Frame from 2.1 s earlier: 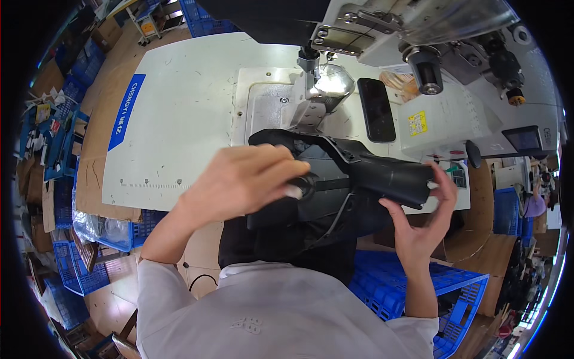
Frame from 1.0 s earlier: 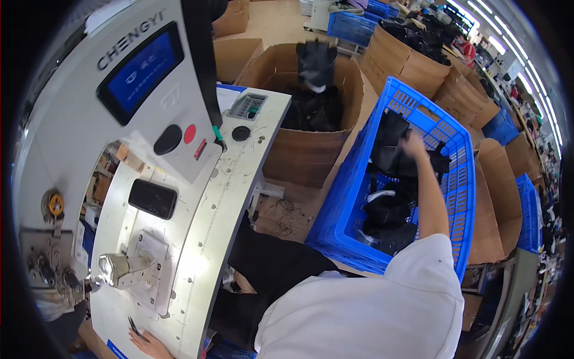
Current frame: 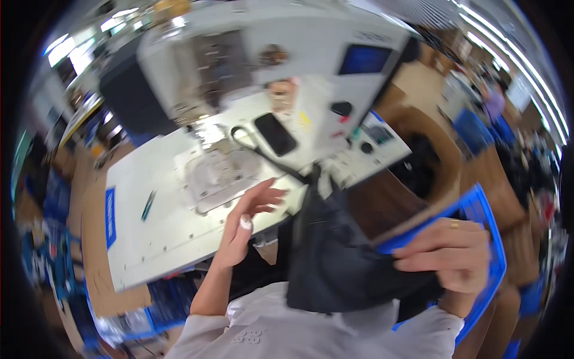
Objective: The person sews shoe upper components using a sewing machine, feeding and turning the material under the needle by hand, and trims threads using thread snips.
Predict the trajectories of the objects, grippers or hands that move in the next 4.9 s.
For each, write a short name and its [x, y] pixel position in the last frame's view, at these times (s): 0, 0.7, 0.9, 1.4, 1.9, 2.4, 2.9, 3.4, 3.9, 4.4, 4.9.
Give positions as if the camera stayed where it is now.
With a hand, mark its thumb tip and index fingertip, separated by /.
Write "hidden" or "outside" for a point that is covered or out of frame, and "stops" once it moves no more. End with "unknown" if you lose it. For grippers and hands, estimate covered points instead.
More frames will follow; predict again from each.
black shoe upper: [341, 260] [202, 213] [204, 201] [198, 190] [198, 189] [200, 187] [203, 188] [202, 188] [205, 187] [221, 183] [199, 181]
left hand: [253, 215]/[272, 183] [193, 192]/[195, 178] [183, 174]/[190, 177] [191, 158]/[187, 160] [191, 153]/[184, 154] [193, 157]/[189, 153] [193, 152]/[190, 145] [186, 151]/[183, 144] [188, 153]/[184, 146] [191, 156]/[188, 149] [148, 233]/[136, 220]
right hand: [433, 272]/[407, 261] [219, 209]/[224, 201] [217, 184]/[227, 183] [215, 170]/[218, 165] [215, 172]/[217, 168] [222, 173]/[222, 173] [223, 167]/[225, 165] [220, 168]/[224, 166] [226, 162]/[230, 164] [243, 162]/[248, 160] [219, 163]/[225, 164]

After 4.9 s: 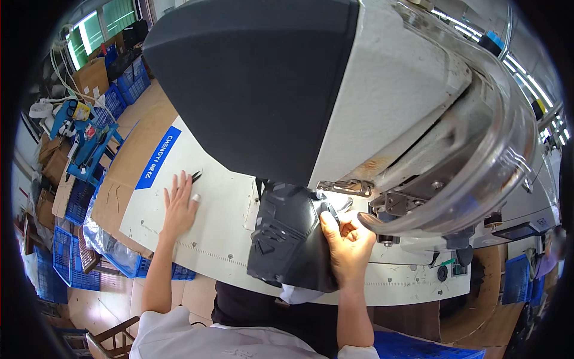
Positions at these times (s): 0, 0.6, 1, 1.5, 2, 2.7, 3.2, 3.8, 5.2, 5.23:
black shoe upper: [291, 235] [289, 232] [286, 227] [282, 225] [283, 226] [280, 227] [305, 234] [300, 234] [284, 226] [285, 225]
left hand: [194, 201]/[189, 180] [283, 271]/[261, 216] [274, 240]/[262, 196] [268, 213]/[259, 181] [273, 209]/[265, 182] [268, 211]/[265, 184] [312, 259]/[284, 237] [311, 250]/[285, 226] [284, 203]/[274, 157] [284, 202]/[275, 158]
right hand: [323, 218]/[328, 222] [324, 214]/[327, 223] [317, 229]/[326, 225] [307, 233]/[325, 223] [311, 229]/[330, 220] [310, 225]/[330, 218] [346, 222]/[354, 221] [341, 227]/[353, 224] [315, 232]/[336, 213] [314, 231]/[336, 212]

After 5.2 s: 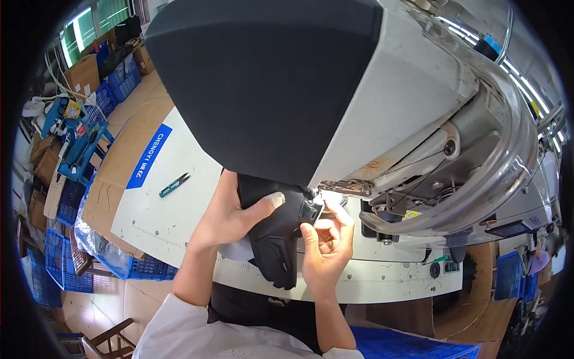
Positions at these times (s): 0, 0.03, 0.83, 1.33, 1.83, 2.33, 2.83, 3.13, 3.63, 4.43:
black shoe upper: [274, 224] [276, 223] [262, 214] [261, 211] [277, 226] [288, 242] [284, 243] [286, 244] [288, 247] [290, 241]
left hand: [274, 201]/[264, 154] [274, 200]/[265, 155] [264, 168]/[268, 153] [265, 177]/[267, 160] [253, 193]/[245, 167] [301, 215]/[281, 194] [319, 212]/[289, 194] [309, 209]/[291, 185] [294, 209]/[294, 189] [292, 214]/[286, 203]
right hand: [306, 230]/[327, 210] [305, 229]/[327, 209] [296, 225]/[325, 206] [291, 230]/[321, 208] [312, 234]/[325, 226] [304, 235]/[307, 229] [304, 234]/[308, 227] [304, 234]/[308, 225] [305, 233]/[307, 227] [310, 234]/[298, 240]

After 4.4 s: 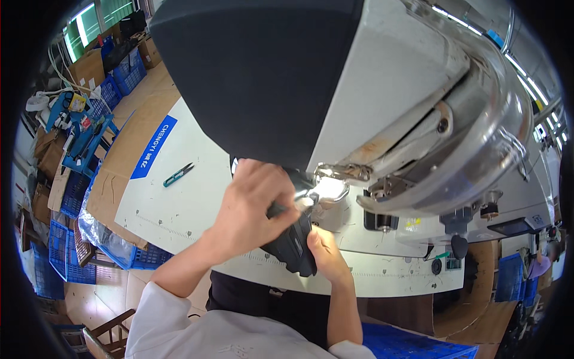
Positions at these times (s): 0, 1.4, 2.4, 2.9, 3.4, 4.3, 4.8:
black shoe upper: [290, 232] [292, 246] [285, 225] [285, 224] [291, 214] [224, 244] [289, 228]
left hand: [292, 204]/[286, 193] [305, 212]/[291, 212] [288, 200]/[294, 187] [292, 193]/[296, 179] [277, 239]/[294, 214] [203, 208]/[206, 196] [285, 186]/[288, 168]
right hand: [310, 226]/[298, 231] [318, 236]/[298, 269] [315, 216]/[292, 238] [317, 207]/[290, 237] [322, 208]/[293, 229] [229, 272]/[239, 267] [318, 225]/[325, 224]

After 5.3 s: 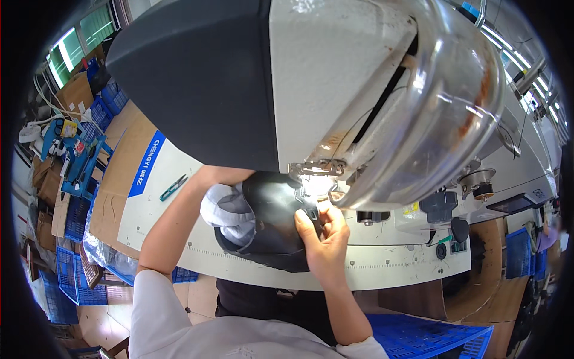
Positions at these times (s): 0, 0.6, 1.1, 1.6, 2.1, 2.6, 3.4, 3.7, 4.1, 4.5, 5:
black shoe upper: [272, 218] [262, 227] [267, 227] [267, 229] [270, 231] [266, 231] [282, 219] [276, 234] [274, 232] [275, 227] [274, 219]
left hand: [256, 160]/[259, 153] [283, 202]/[271, 199] [291, 199]/[298, 191] [302, 196]/[291, 205] [301, 190]/[277, 209] [305, 188]/[292, 204] [277, 223]/[257, 215] [306, 207]/[267, 207] [291, 205]/[269, 205] [301, 192]/[297, 190] [296, 181]/[294, 179]
right hand: [299, 218]/[305, 212] [290, 215]/[295, 213] [291, 213]/[295, 210] [299, 213]/[302, 206] [300, 213]/[303, 204] [300, 212]/[303, 205] [300, 242]/[307, 227] [298, 242]/[308, 227] [303, 237]/[309, 221] [300, 228]/[304, 213] [304, 216]/[307, 209]

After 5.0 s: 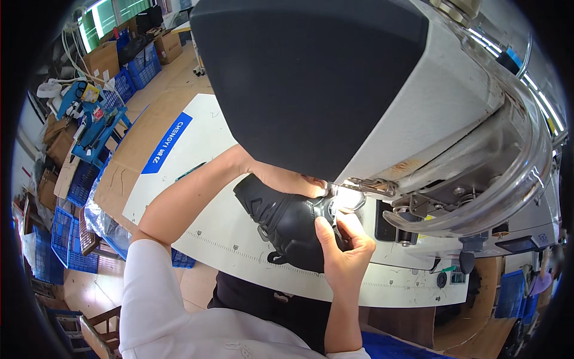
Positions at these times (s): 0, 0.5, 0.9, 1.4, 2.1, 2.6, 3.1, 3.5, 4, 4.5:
black shoe upper: [291, 222] [290, 218] [309, 234] [317, 238] [312, 228] [310, 220] [305, 219] [300, 212] [303, 215] [299, 210]
left hand: [320, 187]/[317, 185] [319, 186]/[318, 181] [303, 217]/[306, 201] [302, 230]/[305, 215] [302, 231]/[304, 200] [294, 240]/[321, 225] [290, 225]/[311, 210] [286, 212]/[309, 200] [285, 214]/[308, 203] [305, 249]/[325, 228]
right hand: [322, 224]/[324, 216] [327, 217]/[330, 213] [341, 220]/[354, 209] [349, 219]/[358, 204] [328, 217]/[343, 208] [356, 199]/[349, 198] [351, 193]/[350, 196] [350, 192]/[356, 193] [348, 195]/[363, 194] [350, 202]/[349, 195]

